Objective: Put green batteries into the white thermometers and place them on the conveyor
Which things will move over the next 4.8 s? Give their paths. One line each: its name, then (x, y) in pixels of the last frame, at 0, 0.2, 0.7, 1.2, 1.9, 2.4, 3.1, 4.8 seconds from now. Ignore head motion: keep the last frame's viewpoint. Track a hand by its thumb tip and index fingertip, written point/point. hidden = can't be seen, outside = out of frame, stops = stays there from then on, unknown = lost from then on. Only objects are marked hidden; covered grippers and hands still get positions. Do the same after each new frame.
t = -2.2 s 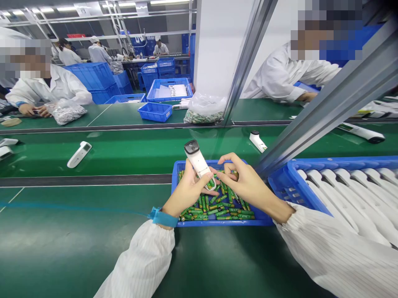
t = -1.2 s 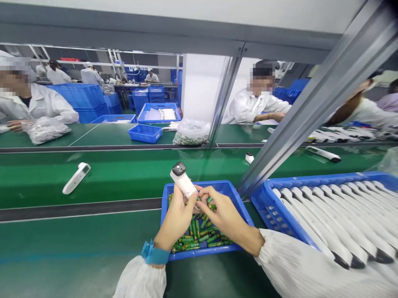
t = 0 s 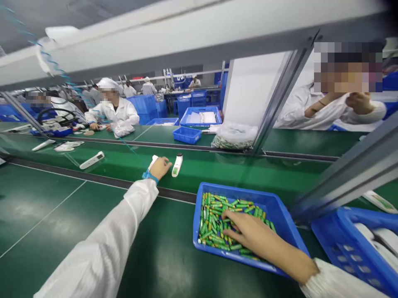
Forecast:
white thermometer: (154, 162) (163, 164) (222, 176) (229, 179) (225, 181) (227, 182) (230, 183) (187, 165)
white thermometer: (92, 161) (92, 161) (92, 161) (92, 161) (92, 161) (92, 161) (92, 161) (143, 173)
pair of green batteries: hidden hidden (223, 217) (236, 191) (231, 198) (232, 200) (237, 208) (185, 171)
left hand: (172, 161)/(170, 160) (163, 161)/(160, 159) (204, 165)/(207, 166) (222, 177)/(227, 176) (248, 214)/(231, 181) (248, 212)/(230, 184) (244, 197)/(235, 179) (162, 167)/(158, 159)
right hand: (227, 230)/(223, 223) (228, 226)/(224, 221) (222, 217)/(224, 221) (243, 193)/(240, 192) (241, 209)/(233, 206) (247, 192)/(246, 194) (237, 203)/(236, 199) unknown

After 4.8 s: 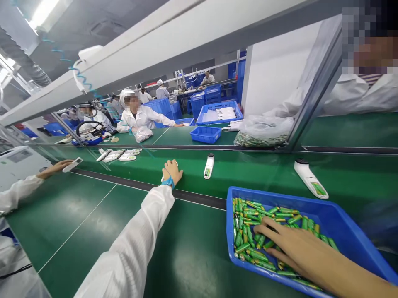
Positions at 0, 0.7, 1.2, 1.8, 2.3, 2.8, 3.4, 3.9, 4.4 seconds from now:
white thermometer: (165, 175) (212, 176) (291, 193) (279, 198) (270, 200) (282, 210) (255, 204) hidden (204, 172)
pair of green batteries: hidden (272, 223) (319, 212) (287, 216) (273, 214) (285, 224) (271, 218) (247, 207) (206, 181)
left hand: (183, 169)/(178, 161) (207, 166)/(215, 171) (259, 186)/(257, 178) (296, 236)/(270, 193) (289, 222)/(265, 187) (293, 217)/(276, 185) (278, 200)/(257, 176) (241, 182)/(217, 152) (211, 171)/(209, 170)

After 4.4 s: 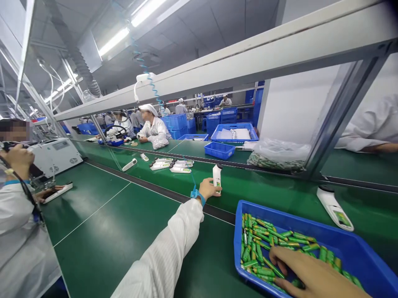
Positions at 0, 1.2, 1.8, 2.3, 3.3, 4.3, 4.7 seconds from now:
white thermometer: (217, 176) (365, 206) stops
white thermometer: (129, 165) (129, 165) (129, 165) (129, 165) (129, 165) (177, 170) (189, 169)
pair of green batteries: (218, 185) (376, 217) stops
left hand: (222, 182)/(220, 181) (222, 187)/(217, 189) (218, 188)/(219, 190) (225, 191)/(223, 192) (225, 191)/(223, 193) (176, 167)/(169, 170) (179, 166)/(183, 171)
right hand: (279, 274)/(276, 271) (283, 256)/(278, 255) (294, 235)/(285, 226) (324, 268)/(316, 265) (285, 258)/outside (288, 221)/(292, 239) (291, 227)/(283, 230)

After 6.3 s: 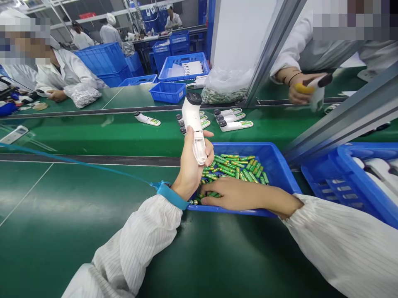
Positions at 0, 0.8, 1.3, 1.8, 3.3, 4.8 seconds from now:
white thermometer: hidden hidden (218, 135) (202, 138) (225, 148) (228, 141)
pair of green batteries: hidden (232, 162) (239, 152) (219, 158) (239, 157) (237, 166)
left hand: (189, 124)/(212, 136) (213, 132)/(210, 122) (222, 140)/(228, 140) (239, 173)/(223, 138) (243, 185)/(236, 144) (244, 178)/(225, 134)
right hand: (200, 201)/(201, 204) (225, 164)/(226, 170) (233, 154)/(226, 152) (231, 164)/(221, 165) (229, 161)/(235, 159) (234, 144)/(232, 153)

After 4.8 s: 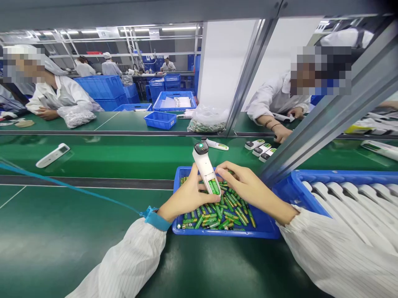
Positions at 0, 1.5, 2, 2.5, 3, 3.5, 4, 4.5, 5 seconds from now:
white thermometer: (206, 169) (158, 148) stops
white thermometer: (53, 155) (53, 155) (68, 154) (59, 143) (185, 152) (199, 164) (201, 163) (202, 165) (204, 167)
pair of green batteries: (214, 187) (158, 154) stops
pair of green batteries: hidden hidden hidden (196, 190) (209, 180) (216, 183) (218, 181) (214, 179) (211, 178)
left hand: (225, 199)/(209, 160) (143, 153)/(141, 155) (92, 161)/(84, 158) (105, 152)/(101, 154) (192, 151)/(197, 152) (212, 164)/(207, 165) (219, 195)/(213, 170) unknown
right hand: (216, 169)/(216, 177) (210, 201)/(202, 208) (204, 211)/(199, 214) (200, 193)/(198, 198) (205, 179)/(204, 181) (209, 185)/(209, 186) (213, 188)/(213, 188) unknown

